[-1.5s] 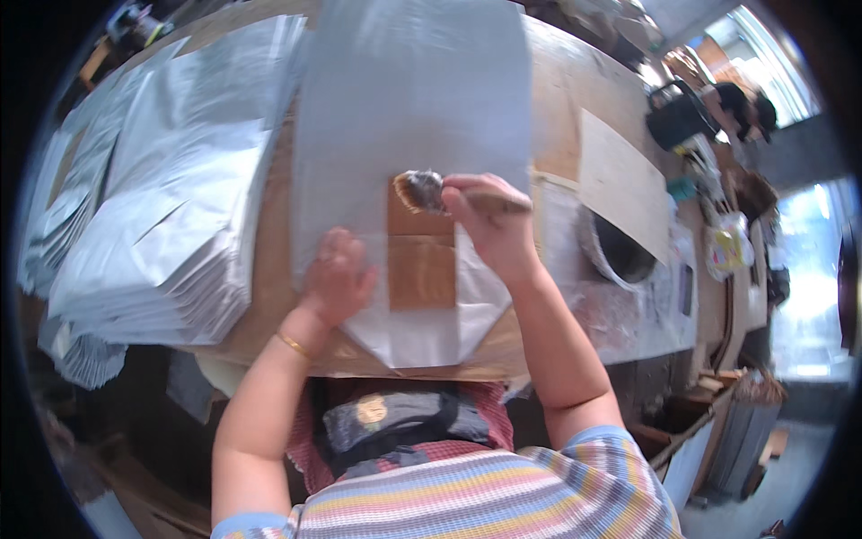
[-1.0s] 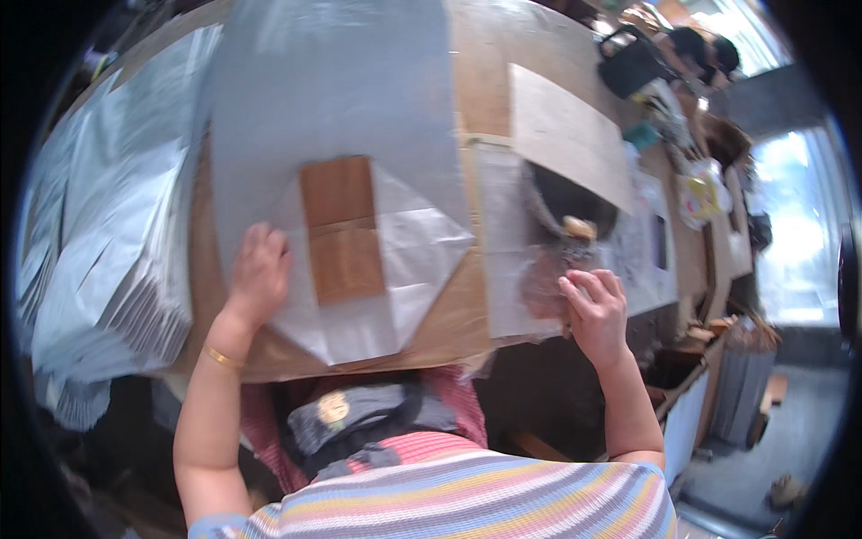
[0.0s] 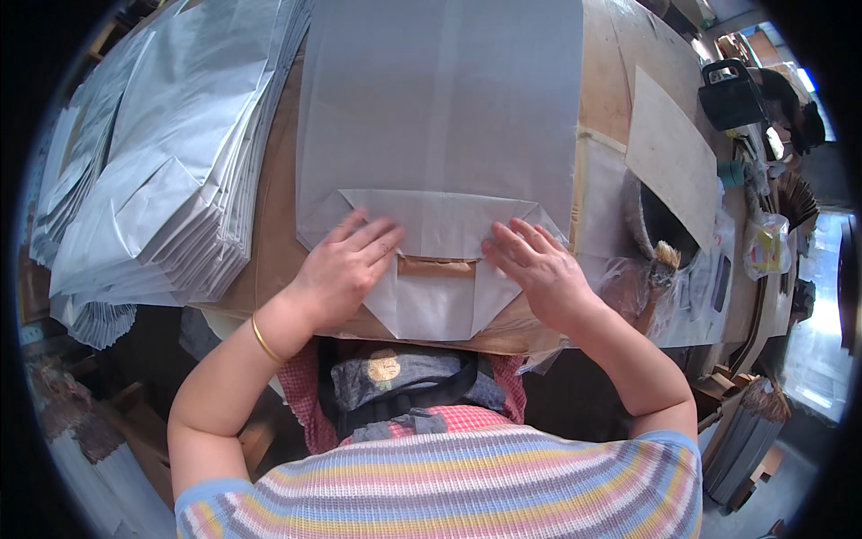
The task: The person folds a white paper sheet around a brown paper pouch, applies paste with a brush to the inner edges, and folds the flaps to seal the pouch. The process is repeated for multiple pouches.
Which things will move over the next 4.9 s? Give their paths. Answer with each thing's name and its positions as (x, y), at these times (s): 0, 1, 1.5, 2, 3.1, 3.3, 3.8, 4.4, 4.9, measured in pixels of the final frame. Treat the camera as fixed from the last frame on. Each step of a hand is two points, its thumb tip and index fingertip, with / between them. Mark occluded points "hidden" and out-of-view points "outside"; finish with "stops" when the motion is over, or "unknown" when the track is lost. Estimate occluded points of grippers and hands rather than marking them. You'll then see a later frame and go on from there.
white paper bag with brown lining: (439, 141) (438, 135) (439, 118) (438, 109) (114, 86) (147, 124) (184, 121) stops
white paper bag with brown lining: hidden (438, 301) (438, 301) (438, 301) (438, 301) (438, 301) (430, 99) (448, 95) (440, 132)
left hand: (366, 270)/(392, 249) (388, 221)/(370, 227) (402, 208)/(374, 207) (427, 274)/(425, 204) (94, 209)/(103, 166) (106, 249)/(118, 212) (353, 209)/(345, 182) (320, 152)/(313, 157) (364, 203)/(353, 175)
right hand: (527, 275)/(494, 246) (489, 232)/(503, 236) (484, 215)/(504, 216) (440, 270)/(463, 207) (468, 268)/(460, 261) (458, 271)/(452, 262) (523, 207)/(530, 189) (587, 194)/(595, 193) (503, 210)/(515, 179)

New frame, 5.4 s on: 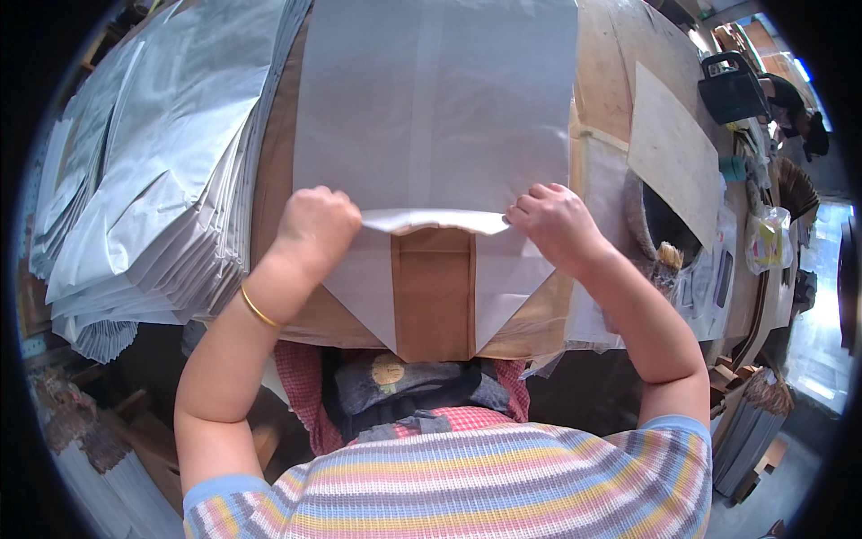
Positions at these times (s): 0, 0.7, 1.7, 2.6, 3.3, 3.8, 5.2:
white paper bag with brown lining: (434, 148) (430, 153) (445, 145) (435, 149) (424, 168) (422, 171) (425, 161)
left hand: (328, 233)/(331, 221) (354, 254)/(350, 198) (386, 208)/(378, 183) (383, 212)/(382, 188) (381, 191)/(389, 186) (384, 191)/(390, 185) (424, 174)/(417, 172)
right hand: (533, 224)/(521, 218) (490, 243)/(487, 198) (408, 227)/(394, 200) (410, 223)/(405, 207) (482, 217)/(503, 186) (477, 212)/(488, 184) (481, 295)/(477, 276)

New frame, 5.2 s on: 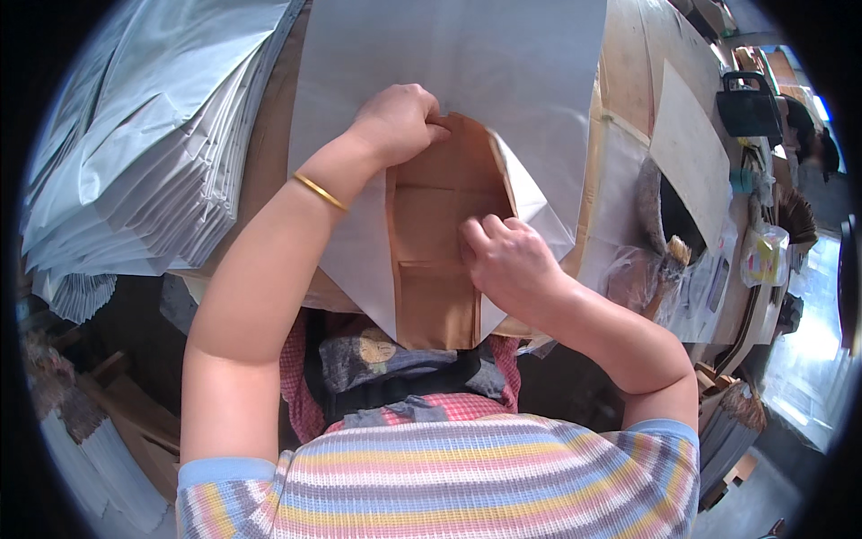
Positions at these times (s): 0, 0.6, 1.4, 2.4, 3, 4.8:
wooden-handled paste brush: (668, 275) (668, 275) (668, 275) (710, 252) (572, 243) (515, 134)
white paper bag with brown lining: (447, 115) (442, 118) (450, 87) (467, 66) (446, 93) (445, 89)
left hand: (440, 131)/(432, 130) (347, 237)/(351, 208) (381, 213)/(373, 200) (353, 256)/(365, 206) (359, 258)/(349, 239) (403, 200)/(410, 199)
right hand: (486, 264)/(483, 244) (524, 240)/(512, 197) (503, 209)/(510, 201) (699, 244)/(697, 240) (583, 267)/(580, 237) (553, 156)/(526, 130)

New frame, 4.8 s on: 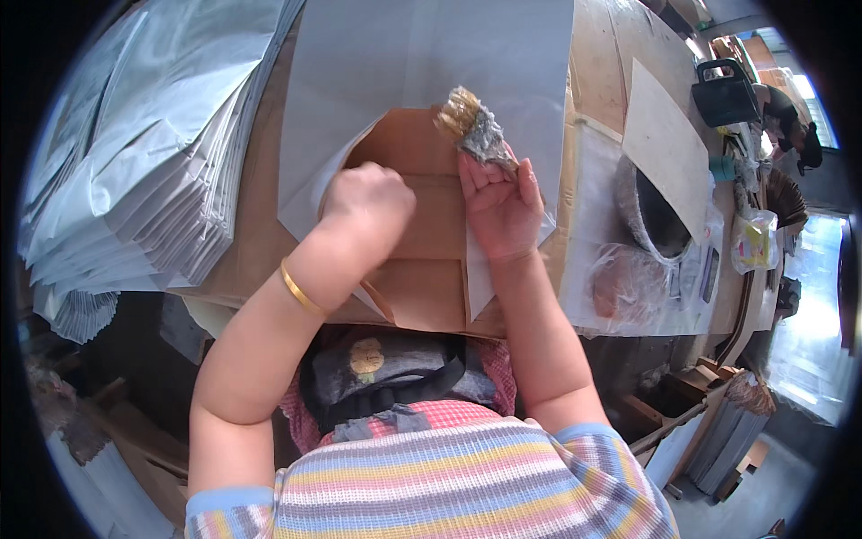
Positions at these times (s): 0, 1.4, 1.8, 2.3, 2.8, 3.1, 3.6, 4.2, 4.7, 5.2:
wooden-handled paste brush: (492, 146) (468, 153) (463, 163) (480, 298) (465, 224) (468, 233) (530, 149) (474, 158) (504, 298) (394, 326)
left hand: (390, 217)/(397, 215) (352, 299)/(353, 290) (382, 226)/(377, 219) (382, 202)/(379, 203) (379, 192)/(367, 181) (379, 191)/(367, 180) (373, 191)/(380, 191) (373, 222)/(364, 171) (377, 248)/(373, 179) (364, 211)/(371, 180)
right hand: (532, 165)/(504, 141) (507, 156)/(468, 139) (520, 167)/(475, 148) (486, 315)/(482, 292) (444, 216)/(445, 216) (454, 225)/(458, 220) (560, 171)/(538, 146) (517, 165)/(482, 149) (514, 317)/(502, 292) (411, 335)/(389, 315)

